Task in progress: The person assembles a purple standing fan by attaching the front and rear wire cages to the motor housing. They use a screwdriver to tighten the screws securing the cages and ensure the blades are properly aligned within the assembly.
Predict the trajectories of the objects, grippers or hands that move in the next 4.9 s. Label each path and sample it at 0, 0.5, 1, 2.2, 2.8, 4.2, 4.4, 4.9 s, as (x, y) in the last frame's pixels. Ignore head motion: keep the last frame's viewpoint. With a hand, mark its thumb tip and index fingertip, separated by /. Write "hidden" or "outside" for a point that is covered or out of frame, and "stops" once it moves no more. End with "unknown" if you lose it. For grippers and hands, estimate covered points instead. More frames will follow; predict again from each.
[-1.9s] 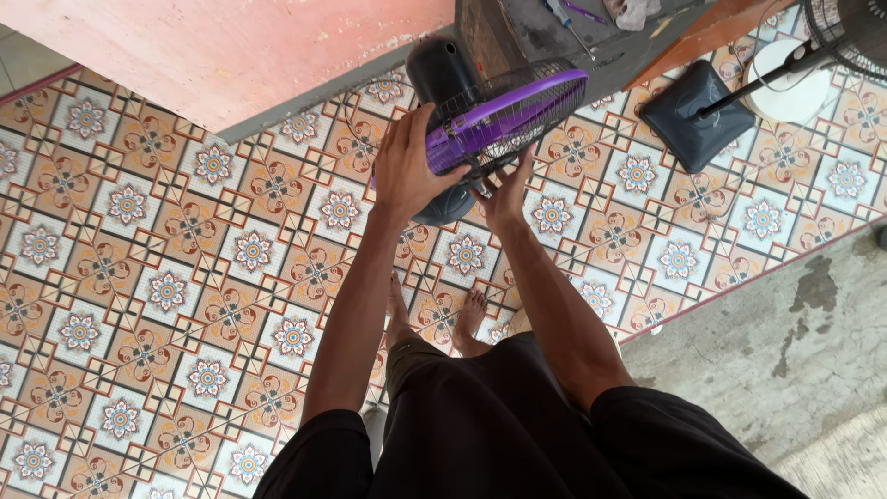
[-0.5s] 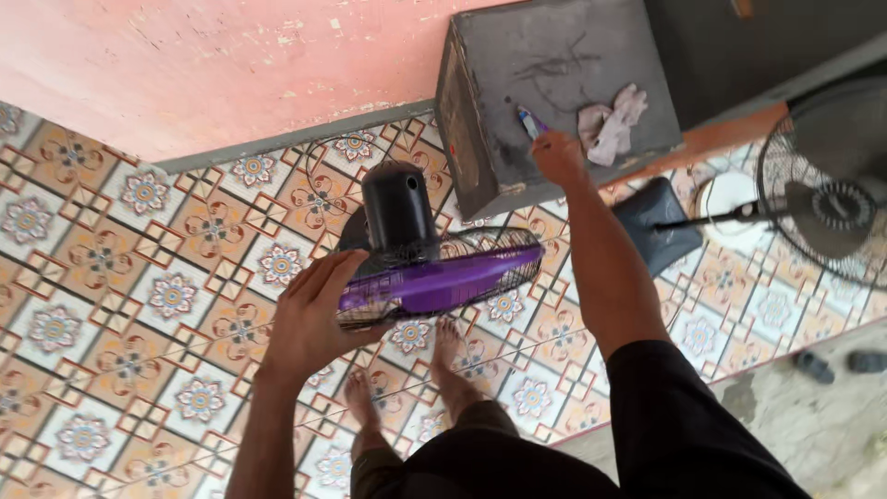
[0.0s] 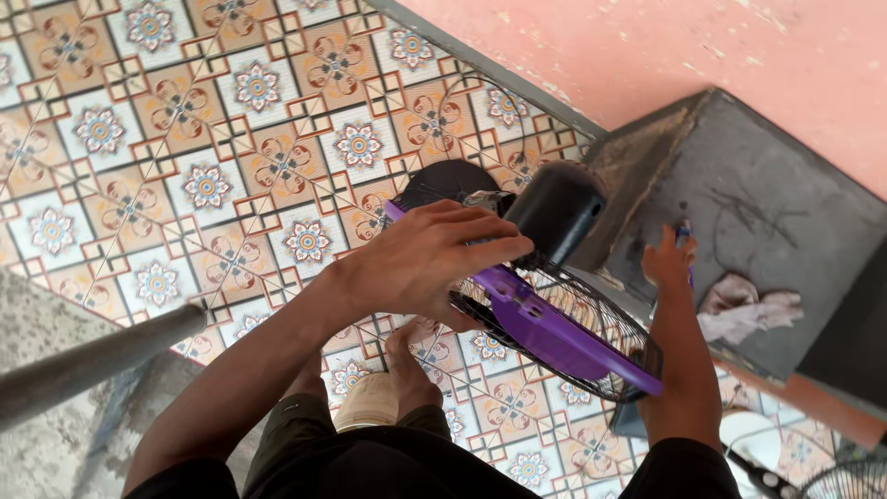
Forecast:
purple standing fan: (524, 277) (549, 285) (494, 326) (430, 346) (429, 302) (397, 245) (404, 242) (415, 242)
blue-handled screwdriver: (685, 238) (693, 224) (714, 215) (477, 419) (469, 388) (391, 448) (384, 449) (325, 335)
left hand: (471, 329)/(527, 240) (497, 338)/(540, 247) (458, 362)/(496, 283) (402, 362)/(452, 305) (355, 348)/(459, 288) (366, 307)/(456, 335) (369, 299)/(463, 332) (373, 289)/(476, 331)
right hand: (644, 242)/(664, 219) (658, 232)/(661, 213) (692, 217)/(716, 188) (468, 405)/(497, 420) (468, 376)/(495, 384) (402, 468)/(398, 466) (348, 452)/(362, 433) (301, 330)/(329, 336)

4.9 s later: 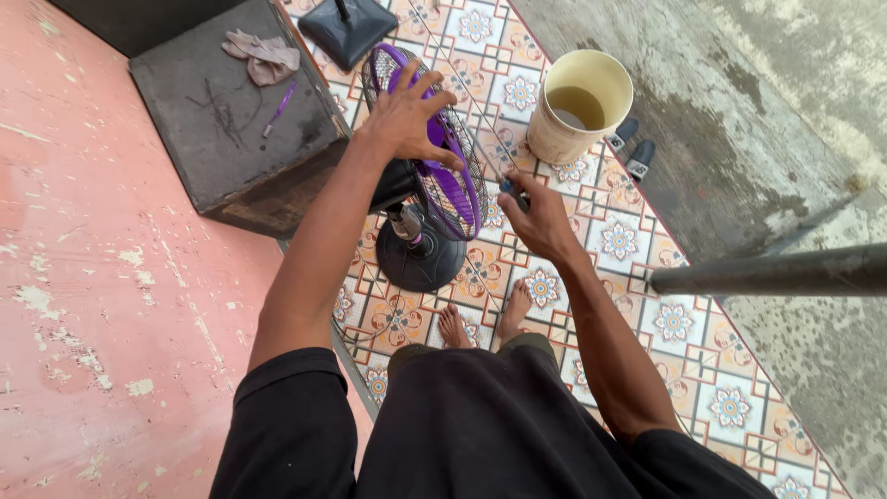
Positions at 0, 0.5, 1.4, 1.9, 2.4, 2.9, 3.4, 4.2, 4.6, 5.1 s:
blue-handled screwdriver: (504, 184) (495, 193) (492, 196) (489, 195) (496, 197) (493, 203) (501, 200) (505, 192) (504, 193) (498, 203)
right hand: (500, 197)/(503, 181) (494, 204)/(494, 185) (494, 204)/(492, 194) (494, 206)/(496, 194) (495, 207)/(503, 196) (493, 212)/(491, 204) (514, 199)/(517, 197) (516, 220)/(523, 208) (520, 215)/(524, 213) (513, 210)/(515, 205)

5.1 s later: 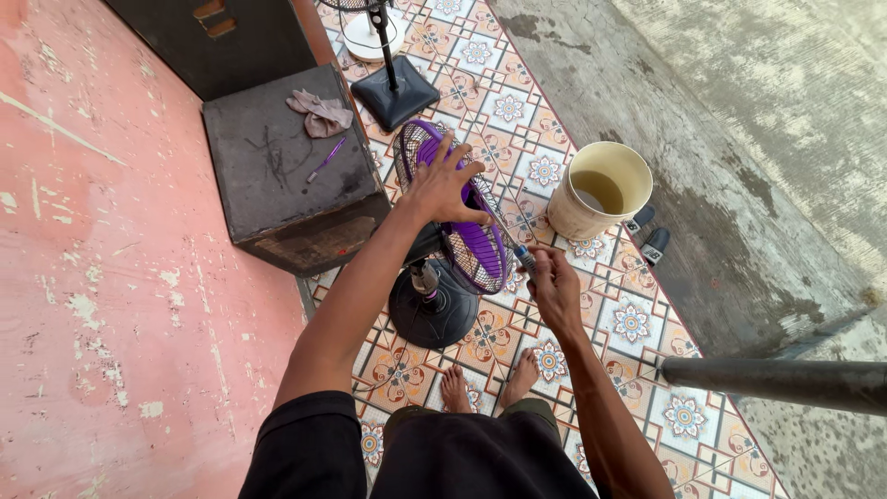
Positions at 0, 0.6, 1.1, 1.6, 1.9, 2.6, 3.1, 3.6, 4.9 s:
right hand: (532, 255)/(533, 251) (519, 257)/(522, 249) (523, 258)/(527, 249) (528, 258)/(532, 249) (530, 260)/(538, 250) (528, 261)/(533, 258) (531, 255)/(532, 250) (525, 260)/(523, 261) (515, 261)/(520, 260)

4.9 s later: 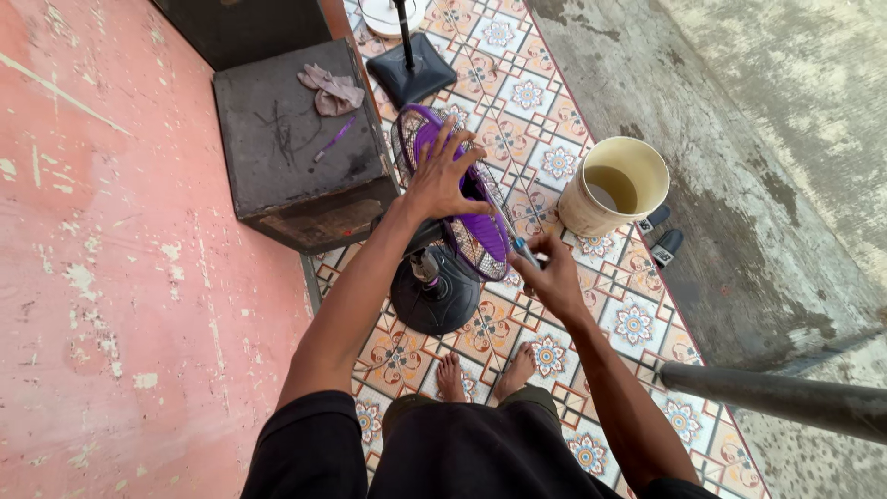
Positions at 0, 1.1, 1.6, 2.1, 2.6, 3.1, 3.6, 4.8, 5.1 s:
purple standing fan: (443, 220) (441, 227) (445, 227) (436, 225) (432, 214) (410, 204) (421, 190) stops
blue-handled screwdriver: (516, 240) (510, 246) (510, 245) (503, 244) (521, 237) (514, 233) (516, 216) (507, 198) (509, 198)
left hand: (490, 218)/(483, 157) (489, 223)/(480, 159) (485, 223)/(478, 160) (481, 223)/(475, 159) (479, 206)/(472, 154) (504, 202)/(503, 212) (459, 136)/(458, 131) (478, 162)/(470, 148) (472, 159)/(470, 143)
right hand: (517, 251)/(523, 250) (518, 245)/(508, 257) (515, 240)/(503, 250) (509, 241)/(496, 250) (511, 232)/(507, 226) (503, 238)/(506, 238) (515, 232)/(519, 213) (469, 235)/(504, 198) (483, 222)/(512, 194)

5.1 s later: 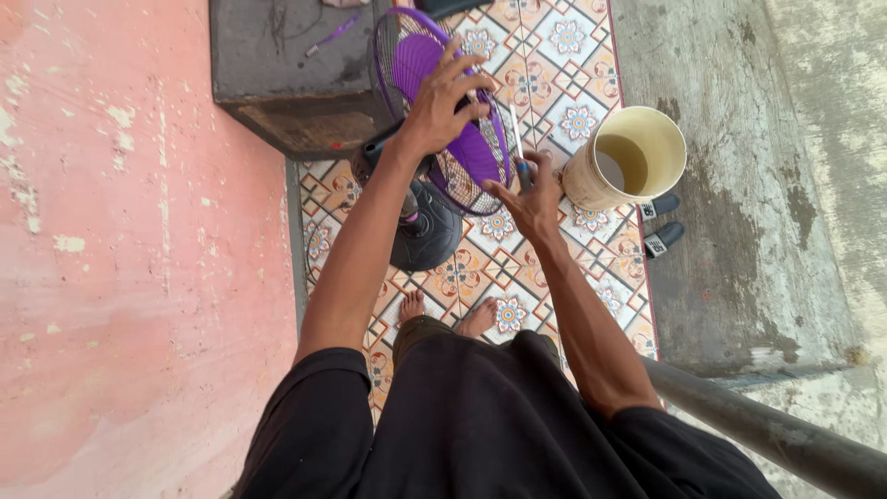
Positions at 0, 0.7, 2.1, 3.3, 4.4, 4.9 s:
purple standing fan: (430, 141) (428, 144) (427, 147) (426, 153) (408, 126) (455, 105)
blue-handled screwdriver: (520, 159) (523, 169) (521, 165) (522, 168) (539, 69) outside
left hand: (488, 110)/(487, 91) (478, 111)/(488, 105) (477, 115)/(484, 102) (473, 118)/(478, 109) (477, 41)/(463, 21) outside
right hand: (487, 182)/(524, 156) (518, 182)/(523, 164) (521, 182)/(535, 174) (520, 178)/(532, 178) (517, 83)/(521, 114) outside/(525, 38)

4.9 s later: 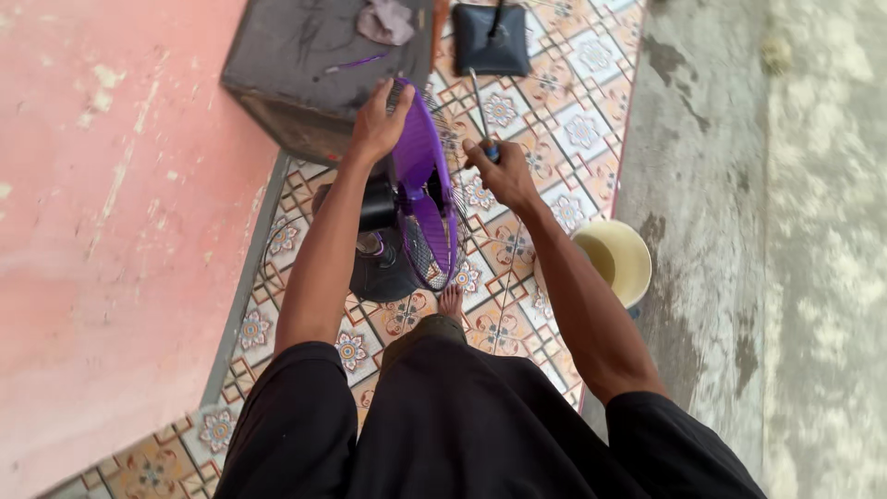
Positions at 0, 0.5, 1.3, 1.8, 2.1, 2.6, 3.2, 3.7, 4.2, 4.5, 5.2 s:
purple standing fan: (402, 201) (464, 213) (496, 208) (469, 199) (477, 174) (462, 171) (386, 285) (308, 400) (283, 409) (295, 441) (287, 463)
blue-handled screwdriver: (486, 134) (505, 69) (439, 292) (426, 332) (416, 335) (403, 345) (381, 409) (369, 464) (371, 482) (365, 471) (337, 492)
left hand: (410, 97)/(388, 85) (388, 223)/(384, 233) (450, 326)/(449, 316) (442, 330)/(453, 346) (429, 336)/(440, 356) (417, 342)/(431, 362) (397, 400)/(410, 404) (382, 442)/(374, 436) (370, 458)/(365, 451) (378, 432)/(356, 471) (338, 435)/(330, 456)
right hand: (467, 148)/(469, 172) (498, 82)/(499, 97) (430, 307)/(452, 324) (419, 290)/(424, 276) (420, 256)/(437, 226) (407, 252)/(408, 244) (376, 385)/(359, 365) (343, 466)/(316, 457) (363, 448)/(337, 445) (369, 452)/(340, 443) (362, 457)/(336, 462)

